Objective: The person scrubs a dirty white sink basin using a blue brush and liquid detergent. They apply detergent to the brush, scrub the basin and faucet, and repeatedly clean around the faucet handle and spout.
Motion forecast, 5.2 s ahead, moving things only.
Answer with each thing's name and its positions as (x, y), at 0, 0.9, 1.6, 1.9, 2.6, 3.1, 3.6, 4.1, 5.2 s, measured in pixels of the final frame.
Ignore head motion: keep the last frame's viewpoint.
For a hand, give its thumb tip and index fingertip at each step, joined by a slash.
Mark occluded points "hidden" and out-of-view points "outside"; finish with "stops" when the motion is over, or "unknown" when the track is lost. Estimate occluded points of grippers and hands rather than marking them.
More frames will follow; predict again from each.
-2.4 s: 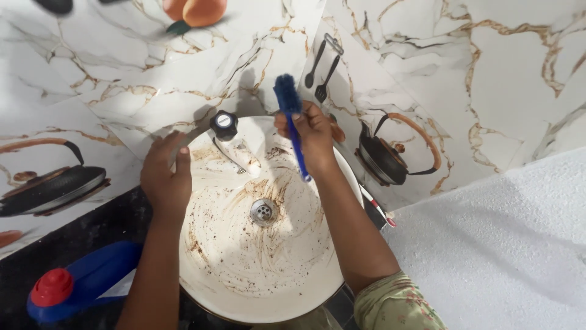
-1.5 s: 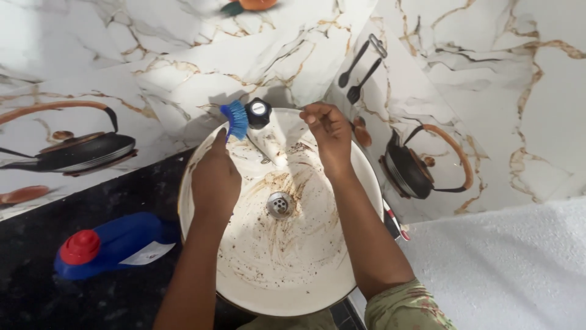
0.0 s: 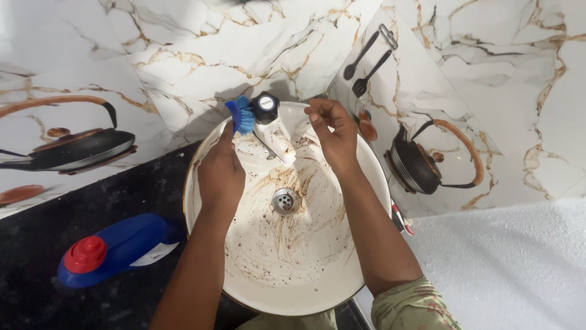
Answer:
blue scrub brush: (233, 130) (235, 127) (248, 145) (243, 138) (245, 140) (248, 143) (249, 144) (245, 142) (223, 118)
left hand: (231, 150)/(228, 122) (232, 146)/(229, 119) (252, 151)/(247, 143) (247, 144)/(242, 142) (246, 147)/(241, 147) (250, 150)/(246, 149) (253, 150)/(248, 147) (248, 148)/(243, 147) (223, 129)/(221, 116)
right hand: (311, 114)/(311, 104) (305, 118)/(304, 108) (309, 117)/(310, 108) (317, 110)/(318, 102) stops

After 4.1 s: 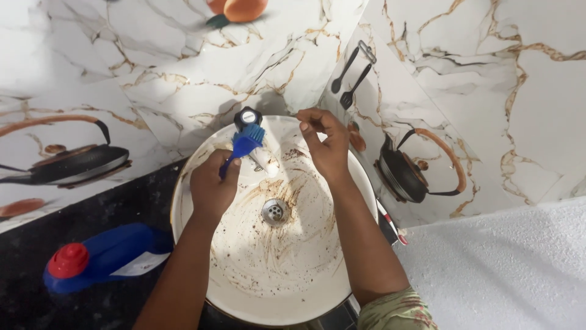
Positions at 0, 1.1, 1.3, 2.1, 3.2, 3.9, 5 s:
blue scrub brush: (234, 156) (210, 134) (214, 114) (222, 129) (220, 123) (219, 122) (209, 119)
left hand: (237, 162)/(233, 161) (210, 144)/(208, 132) (209, 126)/(209, 108) (211, 147)/(218, 120) (207, 141)/(213, 114) (207, 141)/(213, 113) (198, 127)/(210, 111)
right hand: (302, 123)/(302, 114) (303, 122)/(304, 112) (303, 124)/(303, 114) (295, 130)/(296, 119) (291, 133)/(291, 123) stops

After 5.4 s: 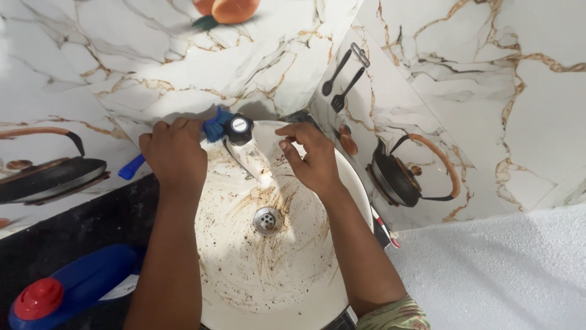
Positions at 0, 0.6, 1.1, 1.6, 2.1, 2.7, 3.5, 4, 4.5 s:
blue scrub brush: (198, 130) (200, 135) (207, 145) (211, 147) (205, 136) (241, 144) (284, 120) (274, 119) (271, 128)
left hand: (186, 139)/(197, 127) (189, 154)/(195, 131) (210, 150)/(203, 141) (218, 145)/(207, 145) (202, 138)/(196, 129) (239, 135)/(203, 93) (226, 133)/(207, 109) (241, 139)/(216, 108) (241, 138)/(216, 108)
right hand: (282, 143)/(279, 133) (281, 145)/(279, 135) (280, 148)/(277, 137) (277, 149)/(276, 139) (278, 147)/(275, 140) (254, 170)/(260, 148) (295, 132)/(287, 114) (293, 128)/(279, 111) (286, 134)/(274, 120)

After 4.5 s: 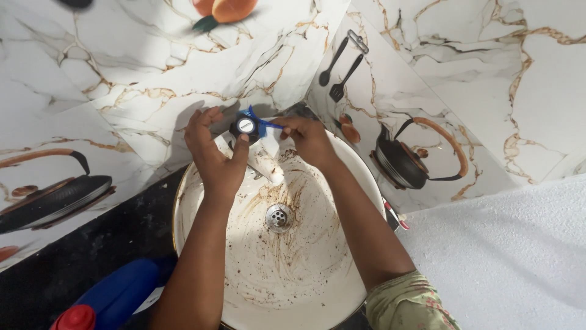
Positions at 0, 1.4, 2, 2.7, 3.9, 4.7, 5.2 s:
blue scrub brush: (271, 125) (298, 125) (302, 132) (295, 139) (248, 98) (235, 90) (218, 99)
left hand: (243, 137)/(216, 109) (233, 135)/(217, 115) (230, 133)/(220, 120) (227, 132)/(219, 120) (188, 123)/(194, 117) (182, 125)/(192, 119) (173, 128)/(182, 116)
right hand: (287, 129)/(274, 116) (303, 127)/(301, 122) (307, 135)/(301, 133) (299, 138)/(293, 133) (251, 107)/(256, 107) (231, 100)/(237, 102) (217, 110)/(227, 111)

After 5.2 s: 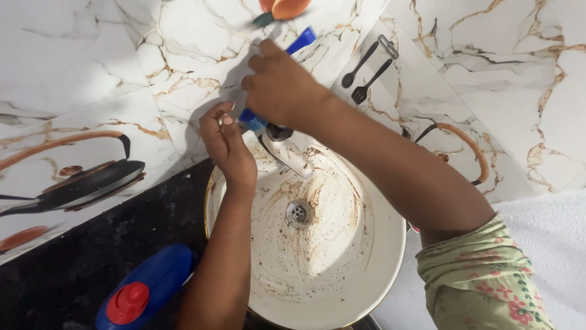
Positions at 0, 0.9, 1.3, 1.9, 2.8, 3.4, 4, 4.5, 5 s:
blue scrub brush: (268, 93) (302, 134) (324, 136) (325, 139) (331, 136) (328, 135) (327, 124) (310, 155) (328, 149)
left hand: (226, 118)/(229, 107) (218, 121)/(226, 110) (220, 120)/(230, 111) (253, 121)/(259, 109) (251, 122)/(260, 107) (257, 125)/(264, 110) stops
right hand: (266, 105)/(274, 107) (303, 146)/(282, 141) (332, 142)/(309, 141) (339, 144)/(318, 134) (344, 140)/(322, 132) (341, 144)/(322, 131) (333, 130)/(320, 123) (321, 154)/(309, 152) (337, 152)/(323, 152)

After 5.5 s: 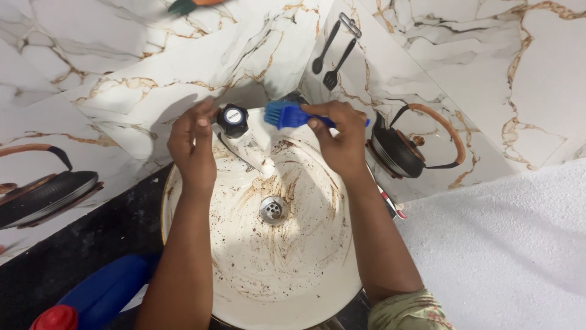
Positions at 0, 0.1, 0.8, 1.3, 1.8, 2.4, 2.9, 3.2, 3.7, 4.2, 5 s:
blue scrub brush: (309, 116) (297, 120) (291, 121) (291, 123) (288, 129) (287, 124) (287, 125) (280, 116) (273, 116) (273, 115) (276, 107)
left hand: (204, 117)/(208, 104) (221, 118)/(214, 105) (230, 119)/(218, 106) stops
right hand: (302, 118)/(302, 111) (293, 122)/(290, 114) (287, 122)/(283, 115) (291, 122)/(286, 114) (285, 128)/(279, 120) (288, 123)/(281, 115) (288, 123)/(281, 114) (282, 115)/(277, 105) (275, 112)/(268, 104) (275, 111)/(267, 102) (280, 107)/(273, 98)

